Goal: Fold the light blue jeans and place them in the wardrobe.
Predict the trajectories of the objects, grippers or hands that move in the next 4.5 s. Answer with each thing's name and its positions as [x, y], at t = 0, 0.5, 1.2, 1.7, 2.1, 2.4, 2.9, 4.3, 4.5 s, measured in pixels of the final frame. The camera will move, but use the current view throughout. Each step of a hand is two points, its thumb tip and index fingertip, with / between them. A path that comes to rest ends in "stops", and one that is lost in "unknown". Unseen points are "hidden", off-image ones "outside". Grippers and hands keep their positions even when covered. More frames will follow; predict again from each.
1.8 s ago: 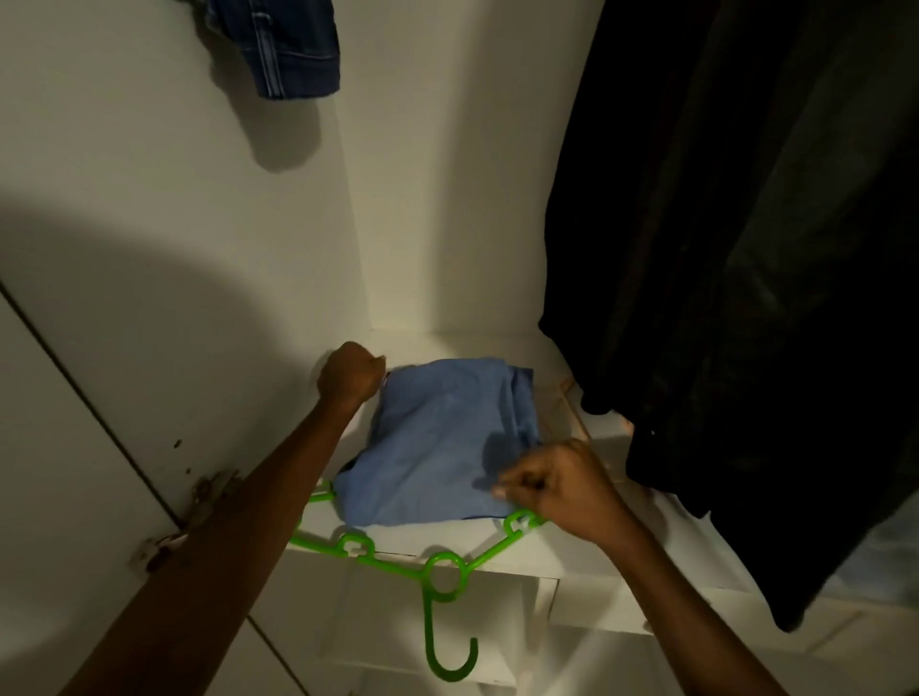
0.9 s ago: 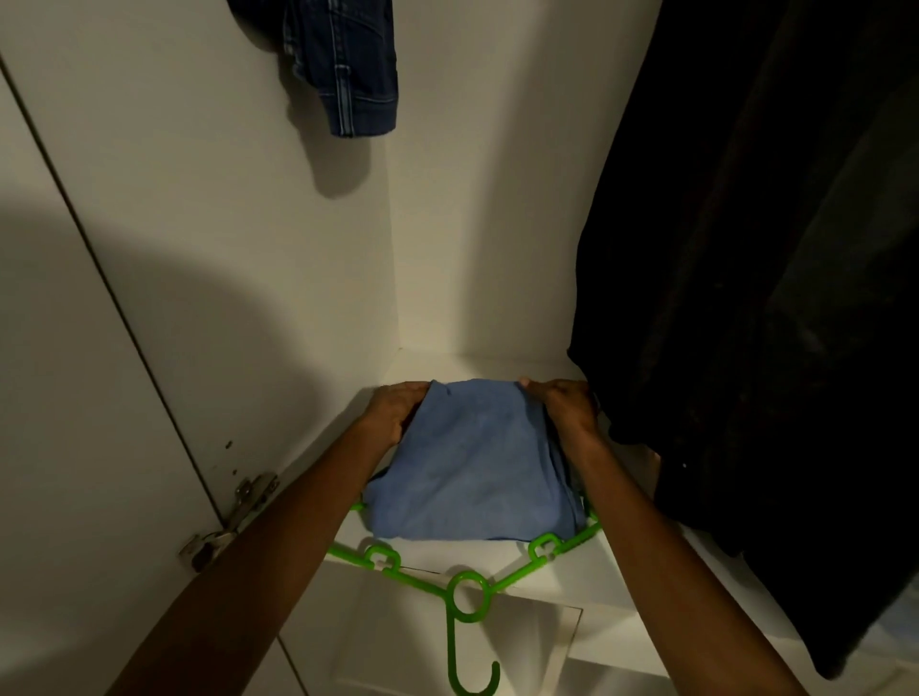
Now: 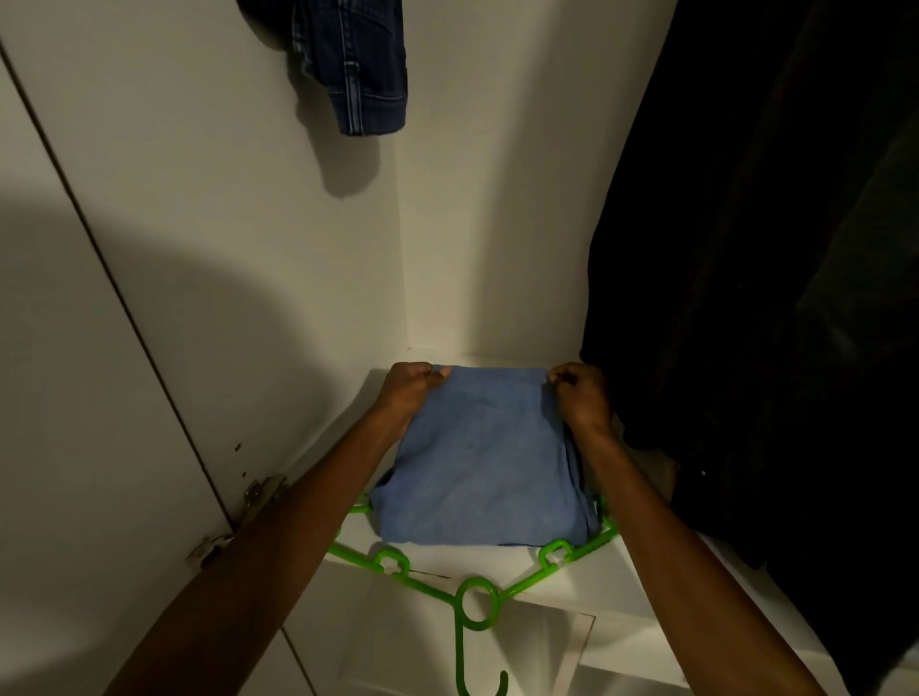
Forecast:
light blue jeans: [488, 458] [467, 467] [466, 464] [479, 473] [485, 471] [486, 467] [478, 462] [497, 458] [495, 435]
green plastic hanger: [478, 601] [478, 601] [478, 601] [478, 601] [478, 601] [478, 601] [478, 601] [479, 426] [478, 381]
left hand: [450, 370]/[453, 378] [438, 380]/[405, 402] [401, 415]/[392, 435] [474, 435]/[467, 399] [462, 459]/[463, 420] [456, 532]/[438, 468] [400, 564]/[448, 524] [411, 424]/[435, 413] [405, 393]/[426, 375]
right hand: [561, 387]/[549, 389] [532, 428]/[528, 420] [495, 440]/[513, 400] [498, 427]/[511, 393] [507, 438]/[515, 400] [517, 433]/[519, 408] [517, 527]/[528, 479] [549, 505]/[593, 442] [529, 474]/[563, 415]

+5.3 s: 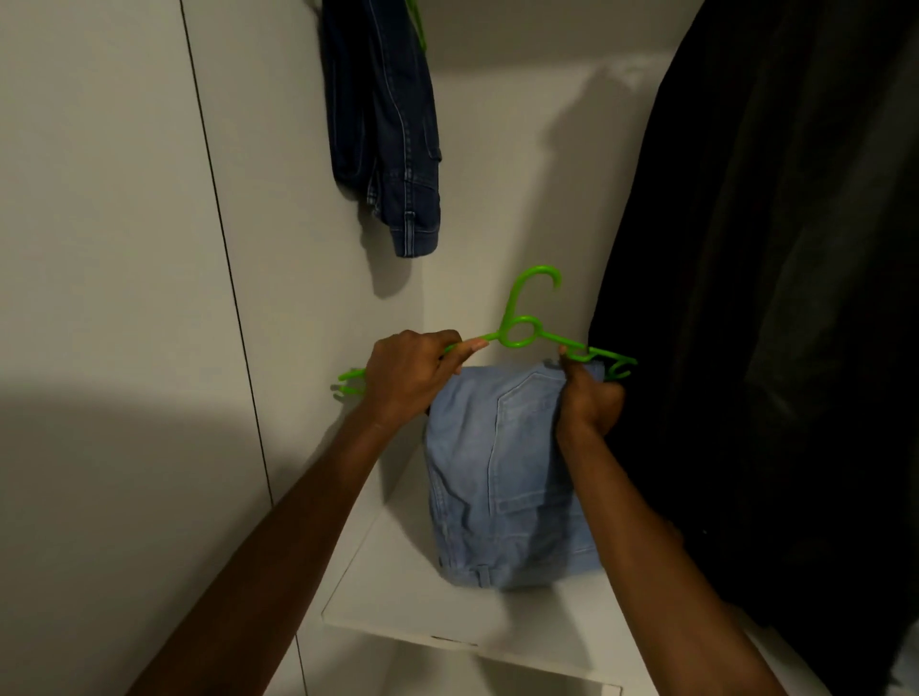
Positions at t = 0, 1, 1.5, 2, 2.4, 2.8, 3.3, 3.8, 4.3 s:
light blue jeans: [507, 474] [505, 480] [546, 501] [487, 432] [494, 449] [500, 378] [491, 236] [471, 107] [462, 89]
green plastic hanger: [518, 332] [520, 306] [538, 298] [494, 277] [477, 286] [483, 180] outside outside outside
left hand: [476, 337]/[447, 367] [492, 300]/[455, 347] [508, 294]/[471, 340] [479, 276]/[457, 318] [460, 280]/[438, 325] [465, 233]/[415, 231] [406, 86]/[338, 8] outside outside
right hand: [565, 349]/[570, 373] [483, 416]/[503, 387] [477, 366]/[533, 379] [553, 344]/[592, 327] [556, 343]/[550, 354] [579, 254]/[576, 266] [558, 118]/[559, 140] outside/[521, 14] outside/[498, 12]

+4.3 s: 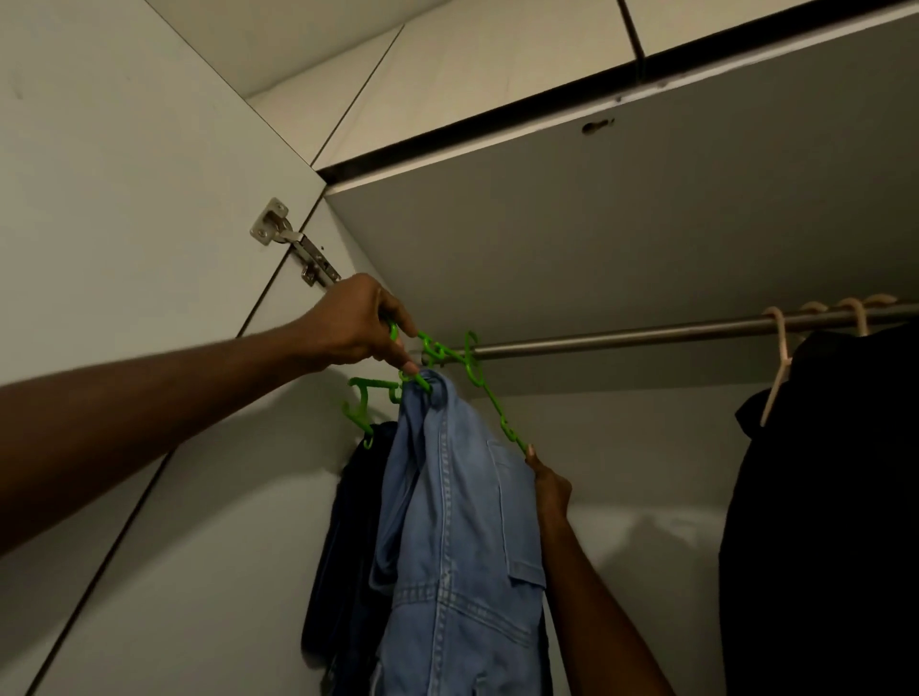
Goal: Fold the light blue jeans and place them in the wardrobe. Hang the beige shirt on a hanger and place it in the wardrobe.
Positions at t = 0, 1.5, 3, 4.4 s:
light blue jeans: [465, 545] [420, 602] [402, 570] hidden
green plastic hanger: [471, 367] [412, 379] [351, 368] hidden
left hand: [419, 373]/[412, 338] [380, 397]/[360, 336] outside unknown
right hand: [522, 450]/[524, 466] [429, 395]/[435, 384] outside unknown

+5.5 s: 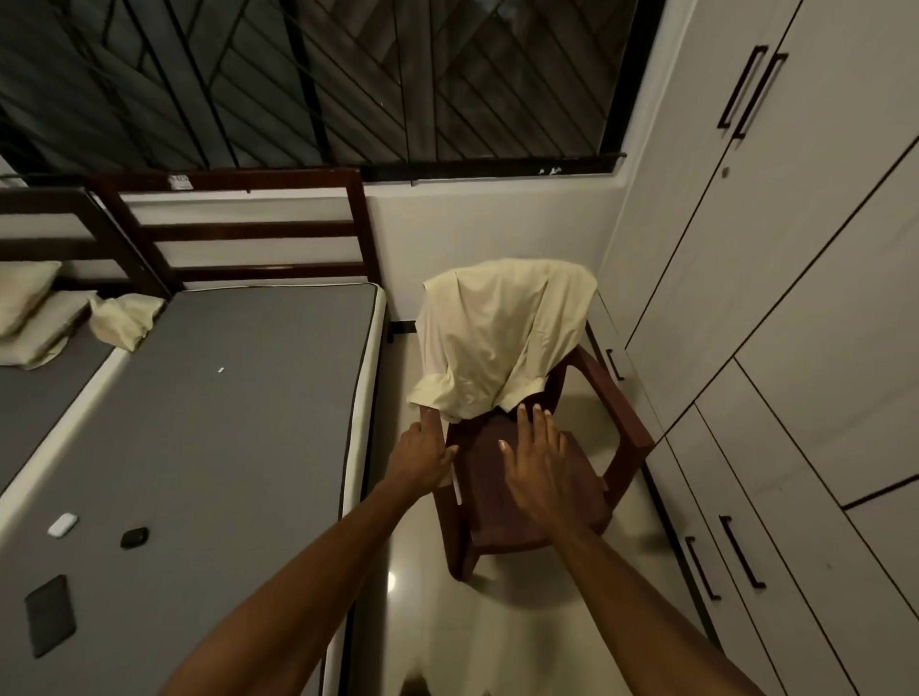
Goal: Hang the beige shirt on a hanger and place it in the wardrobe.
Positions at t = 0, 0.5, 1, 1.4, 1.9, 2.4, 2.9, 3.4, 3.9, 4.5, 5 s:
beige shirt: [503, 330] [503, 330] [509, 326] [509, 325] [514, 308] [543, 331] [620, 350] [642, 419] [622, 451] [734, 510] outside
left hand: [459, 445]/[431, 409] [461, 351]/[441, 339] [452, 318]/[439, 318] [452, 298]/[452, 317] [507, 256]/[500, 258] [563, 230]/[553, 229] [596, 221]/[617, 227] [672, 303]/[661, 322] [660, 363]/[672, 351] [836, 501]/[872, 462] outside
right hand: [505, 442]/[523, 414] [472, 363]/[487, 348] [446, 356]/[466, 335] [454, 338]/[482, 330] [477, 318]/[508, 325] [584, 312]/[567, 314] [675, 309]/[663, 314] [723, 323]/[709, 319] [695, 332]/[721, 312] [725, 629]/[718, 617] outside

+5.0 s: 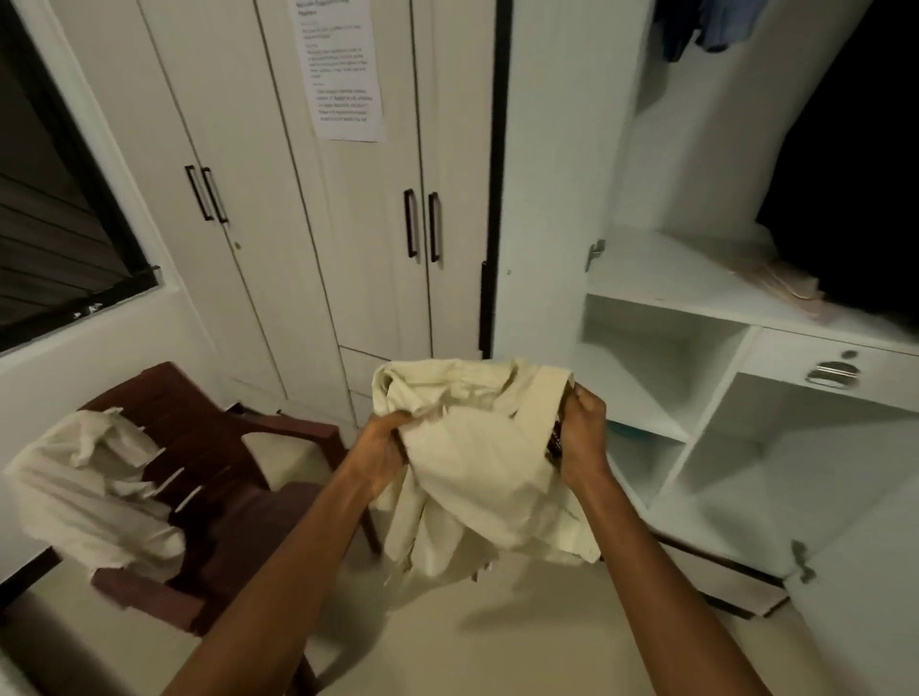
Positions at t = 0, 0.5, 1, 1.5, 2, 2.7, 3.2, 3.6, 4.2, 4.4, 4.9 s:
beige shirt: [481, 459] [609, 485] [691, 402] [703, 349] [689, 320] [701, 290] [687, 316] [690, 316] [702, 313] [701, 310] [699, 297]
peach plastic hanger: [787, 284] [787, 284] [787, 284] [787, 284] [787, 284] [787, 284] [787, 284] [787, 284] [776, 256] [775, 229] [737, 184]
left hand: [421, 417]/[425, 398] [563, 449]/[552, 458] [684, 364]/[673, 315] [729, 254]/[715, 261] [698, 194]/[692, 210] [677, 209]/[658, 202] [680, 263]/[669, 256] [680, 263]/[668, 270] [669, 265]/[664, 262] [668, 263]/[663, 263] [679, 252]/[673, 256]
right hand: [559, 384]/[545, 399] [682, 329]/[658, 349] [721, 261]/[717, 292] [733, 247]/[734, 270] [755, 296]/[749, 289] [751, 207]/[745, 220] [727, 253]/[736, 258] [747, 251]/[742, 264] [763, 265]/[774, 264] [770, 242]/[766, 247] [724, 208]/[713, 210]

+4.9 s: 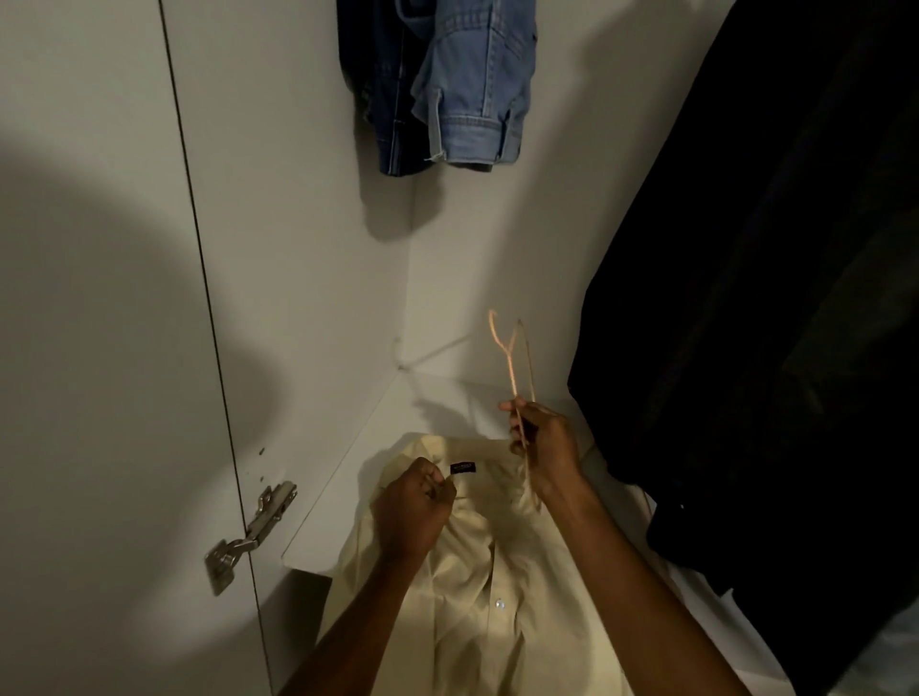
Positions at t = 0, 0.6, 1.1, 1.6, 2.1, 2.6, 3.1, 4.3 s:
beige shirt: [481, 574] [461, 578] [487, 593] [490, 582] [491, 580] [490, 575] [490, 589] [481, 564]
peach plastic hanger: [520, 387] [483, 397] [502, 416] [492, 351] [479, 412] [516, 410] [491, 439] [513, 434]
left hand: [452, 477]/[442, 483] [431, 471]/[442, 467] [431, 462]/[436, 468] [441, 483]/[412, 470] [418, 433]/[415, 434] [407, 415]/[399, 421] [398, 380]/[408, 394] [439, 383]/[442, 375]
right hand: [513, 408]/[497, 411] [459, 406]/[463, 411] [489, 367]/[491, 382] [520, 351]/[517, 346] [507, 387]/[498, 392] [544, 395]/[541, 396] [523, 417]/[516, 421] [555, 418]/[549, 420]

